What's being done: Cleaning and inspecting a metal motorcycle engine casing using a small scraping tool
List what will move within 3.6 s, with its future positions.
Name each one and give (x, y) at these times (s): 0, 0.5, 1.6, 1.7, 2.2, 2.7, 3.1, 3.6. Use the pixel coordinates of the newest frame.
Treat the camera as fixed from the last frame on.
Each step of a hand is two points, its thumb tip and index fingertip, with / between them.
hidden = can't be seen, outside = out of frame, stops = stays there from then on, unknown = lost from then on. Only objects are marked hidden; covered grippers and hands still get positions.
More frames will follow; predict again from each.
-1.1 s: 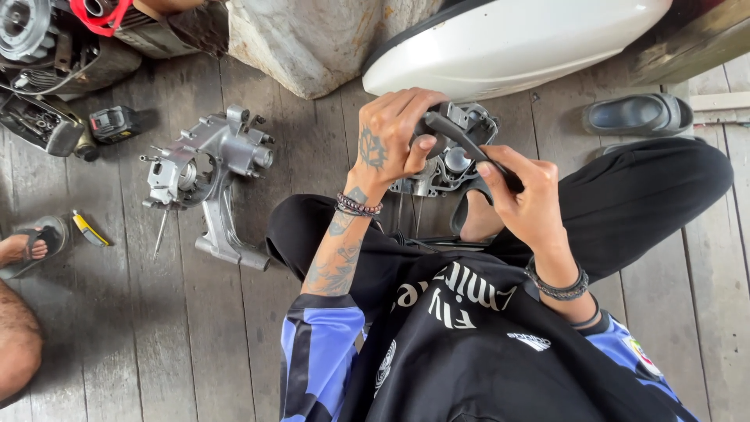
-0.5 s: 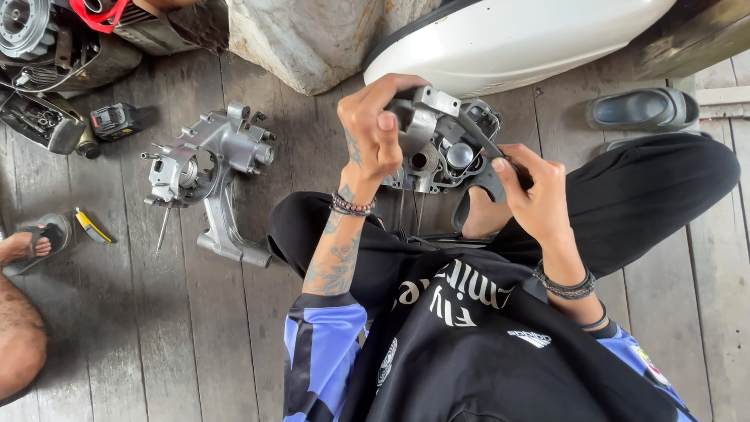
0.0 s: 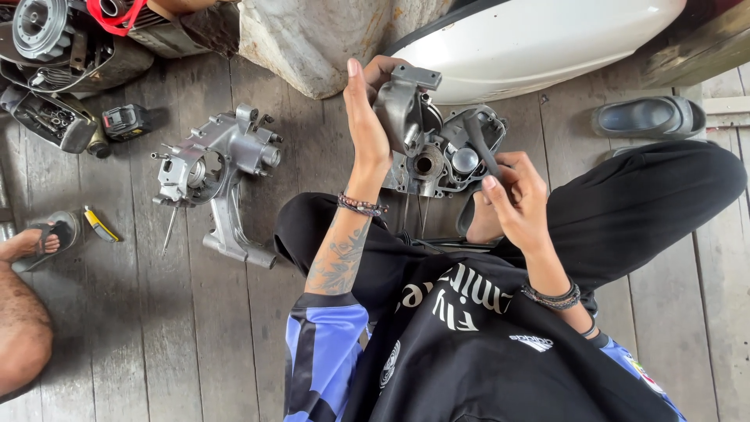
small domed metal engine cover: (404, 108) (407, 107) (476, 136) (494, 138) (525, 125) (490, 131) (448, 122) (435, 127)
dark-handled scraping tool: (485, 152) (465, 172) (497, 183) (502, 189) (512, 192) (488, 192) (452, 173) (444, 166)
silver engine crankcase with long arm: (223, 168) (223, 168) (223, 168) (223, 168) (223, 168) (223, 168) (210, 162) (202, 134)
left hand: (352, 63)/(410, 73) (365, 56)/(402, 70) (481, 93)/(487, 107) (508, 102)/(506, 101) (270, 191)/(268, 178) (267, 259)/(267, 276) (267, 248)/(272, 271) (260, 219)/(265, 241)
right hand: (485, 179)/(490, 171) (462, 195)/(462, 189) (472, 190)/(484, 151) (473, 183)/(492, 134) (504, 157)/(518, 118) (476, 155)/(489, 136) (438, 139)/(450, 130) (423, 143)/(434, 130)

